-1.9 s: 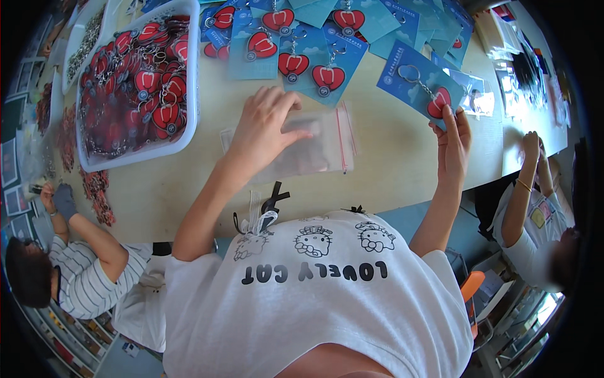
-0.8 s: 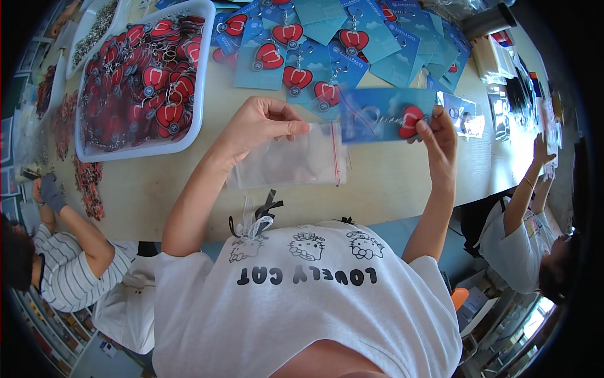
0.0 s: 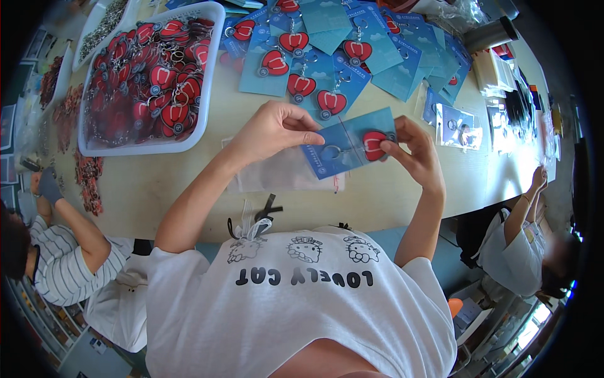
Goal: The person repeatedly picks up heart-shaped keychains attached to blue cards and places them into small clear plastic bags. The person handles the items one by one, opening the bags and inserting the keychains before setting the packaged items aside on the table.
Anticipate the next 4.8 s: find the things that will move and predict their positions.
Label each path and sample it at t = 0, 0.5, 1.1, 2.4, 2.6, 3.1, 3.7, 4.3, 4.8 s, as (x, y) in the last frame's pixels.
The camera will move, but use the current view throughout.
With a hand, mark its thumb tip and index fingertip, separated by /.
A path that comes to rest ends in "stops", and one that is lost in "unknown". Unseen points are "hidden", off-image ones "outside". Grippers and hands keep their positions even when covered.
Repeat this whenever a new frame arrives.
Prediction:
blue card with heart keychain: (350, 143) (324, 145) (313, 161) (448, 109) stops
blue card with heart keychain: (338, 90) (338, 90) (338, 90) (337, 84) (381, 94) (349, 119) (333, 113) (367, 105) (385, 121)
small clear plastic bag: (316, 152) (321, 147) (311, 162) (446, 107) stops
left hand: (320, 140)/(317, 137) (326, 136)/(322, 134) (319, 157)/(325, 138) (304, 119)/(308, 104) (309, 109)/(311, 94) (328, 94)/(335, 95) (304, 87)/(316, 86) (314, 130)/(306, 109) (289, 140)/(285, 134)
right hand: (383, 139)/(386, 131) (356, 144)/(365, 138) (355, 151)/(363, 148) (354, 89)/(365, 84) (401, 93)/(400, 85) (346, 147)/(354, 115) (344, 159)/(342, 129) (390, 124)/(391, 111) (406, 137)/(405, 127)

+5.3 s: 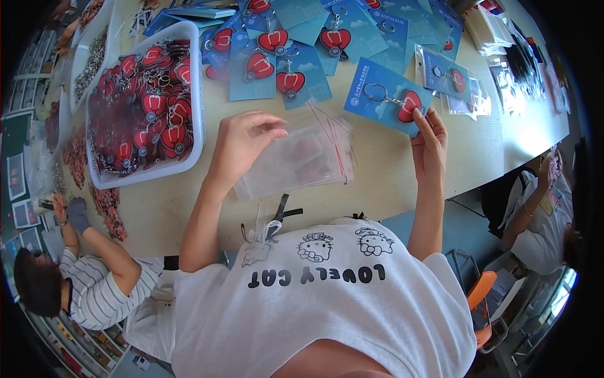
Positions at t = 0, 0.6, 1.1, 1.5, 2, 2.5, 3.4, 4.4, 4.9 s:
blue card with heart keychain: (388, 97) (389, 102) (382, 88) (393, 89) (354, 124) (322, 151) (315, 164) (443, 102) (443, 102)
blue card with heart keychain: (351, 30) (351, 30) (351, 30) (351, 30) (351, 30) (351, 30) (351, 30) (354, 27) (354, 72)
small clear plastic bag: (291, 148) (298, 144) (300, 146) (304, 142) (313, 150) (317, 154) (312, 164) (442, 102) (442, 102)
left hand: (281, 132)/(281, 123) (299, 142)/(297, 136) (311, 139)/(310, 136) (316, 139)/(315, 135) (328, 140)/(325, 134) (325, 142)/(327, 130) (327, 161)/(330, 135) (326, 139)/(327, 112) (337, 55)/(349, 58)
right hand: (413, 113)/(409, 103) (417, 111)/(414, 99) (414, 96)/(409, 86) (421, 94)/(416, 83) (377, 115)/(374, 99) (356, 135)/(357, 124) (343, 163)/(346, 159) (371, 62)/(353, 34) (370, 108)/(371, 85)

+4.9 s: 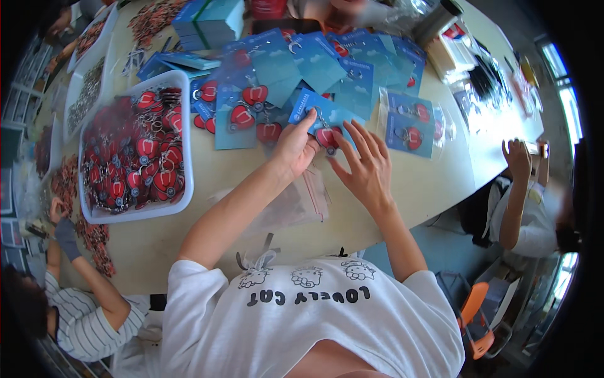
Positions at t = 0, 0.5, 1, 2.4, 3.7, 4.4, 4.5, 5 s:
blue card with heart keychain: (326, 121) (310, 131) (343, 126) (292, 193) (408, 113) stops
blue card with heart keychain: (236, 117) (236, 117) (236, 117) (236, 117) (263, 125) (270, 127) (269, 127) (256, 124)
small clear plastic bag: hidden (302, 199) (275, 193) (289, 194) (407, 111) stops
left hand: (311, 105)/(322, 107) (286, 131)/(297, 120) (276, 182)/(263, 168) (290, 186)/(284, 175) (273, 156)/(229, 120) (284, 160)/(247, 123) (283, 159)/(244, 122) (285, 165)/(236, 132)
right hand: (341, 151)/(341, 131) (345, 136)/(345, 135) (373, 138)/(370, 138) (327, 177)/(333, 175) (287, 132)/(286, 123) (300, 135)/(300, 114) (304, 138)/(300, 121) (301, 137)/(299, 131)

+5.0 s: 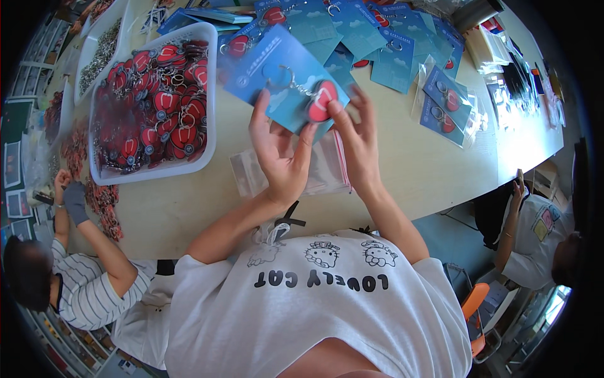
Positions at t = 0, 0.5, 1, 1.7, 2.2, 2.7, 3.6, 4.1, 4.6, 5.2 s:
blue card with heart keychain: (288, 83) (382, 94) (382, 112) (377, 122) (387, 103) (373, 139) (329, 153) (342, 158) (429, 96) (429, 96)
blue card with heart keychain: (340, 68) (340, 68) (340, 68) (340, 68) (340, 68) (340, 68) (340, 68) (340, 68) (340, 87) (364, 93)
small clear plastic bag: hidden (300, 164) (300, 160) (302, 159) (302, 158) (303, 159) (324, 155) (338, 160) (427, 94) (427, 94)
left hand: (319, 127)/(269, 86) (303, 149)/(292, 137) (295, 142)/(302, 127) (304, 138)/(303, 134) (306, 138)/(304, 134) (312, 143)/(308, 139) (333, 150)/(332, 142) (353, 144)/(351, 123) (335, 129)/(338, 98) (314, 153)/(301, 127)
right hand: (339, 100)/(336, 94) (416, 108)/(408, 124) (415, 116)/(412, 128) (412, 112)/(408, 120) (420, 108)/(411, 104) (407, 122)/(410, 130) (366, 137)/(367, 136) (394, 138)/(391, 129) (363, 103)/(396, 76) (399, 103)/(397, 97)

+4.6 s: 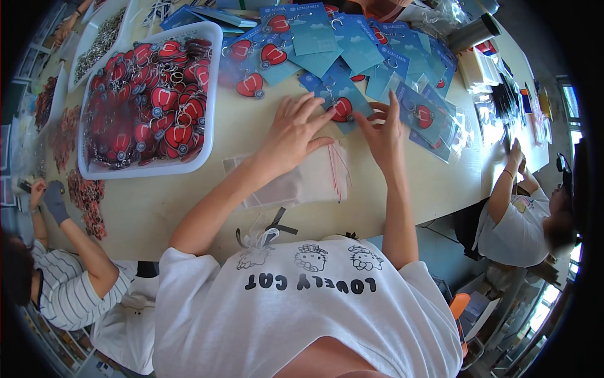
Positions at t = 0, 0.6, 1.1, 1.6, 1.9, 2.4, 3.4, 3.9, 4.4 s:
blue card with heart keychain: (340, 99) (362, 106) (379, 112) (357, 138) (339, 145) (323, 164) (452, 110) stops
blue card with heart keychain: (357, 43) (357, 43) (357, 43) (357, 43) (357, 43) (357, 43) (354, 37) (389, 51) (357, 136)
small clear plastic bag: (294, 176) (297, 172) (298, 162) (304, 160) (313, 161) (320, 166) (453, 109) stops
left hand: (328, 140)/(334, 109) (306, 162)/(296, 135) (301, 146)/(297, 142) (314, 149)/(308, 147) (318, 154)/(315, 149) (333, 158)/(331, 152) (307, 97)/(300, 70) (324, 93)/(323, 82) (333, 89)/(345, 81)
right hand: (357, 116)/(391, 93) (392, 118)/(390, 113) (410, 122)/(410, 113) (393, 121)/(388, 108) (368, 126)/(367, 117) (366, 157)/(370, 156) (358, 48)/(378, 38) (402, 51)/(393, 43) (365, 125)/(360, 118)

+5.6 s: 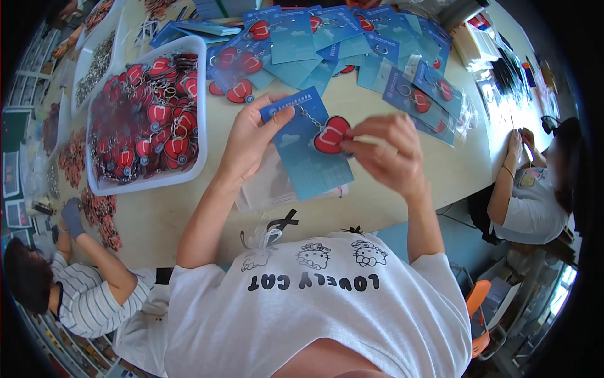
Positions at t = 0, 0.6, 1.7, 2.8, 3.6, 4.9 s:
blue card with heart keychain: (307, 144) (299, 123) (308, 108) (370, 113) (358, 135) (443, 62)
small clear plastic bag: (269, 186) (269, 186) (269, 186) (289, 167) (296, 161) (442, 61)
left hand: (297, 110)/(300, 103) (279, 97)/(289, 91) (282, 97)/(278, 85) (287, 150)/(284, 145) (306, 148)/(302, 147) (303, 89)/(284, 60)
right hand: (356, 144)/(350, 139) (357, 141)/(363, 133) (343, 126)/(345, 115) (403, 128)/(402, 113) (398, 128)/(392, 113) (424, 72)/(441, 64)

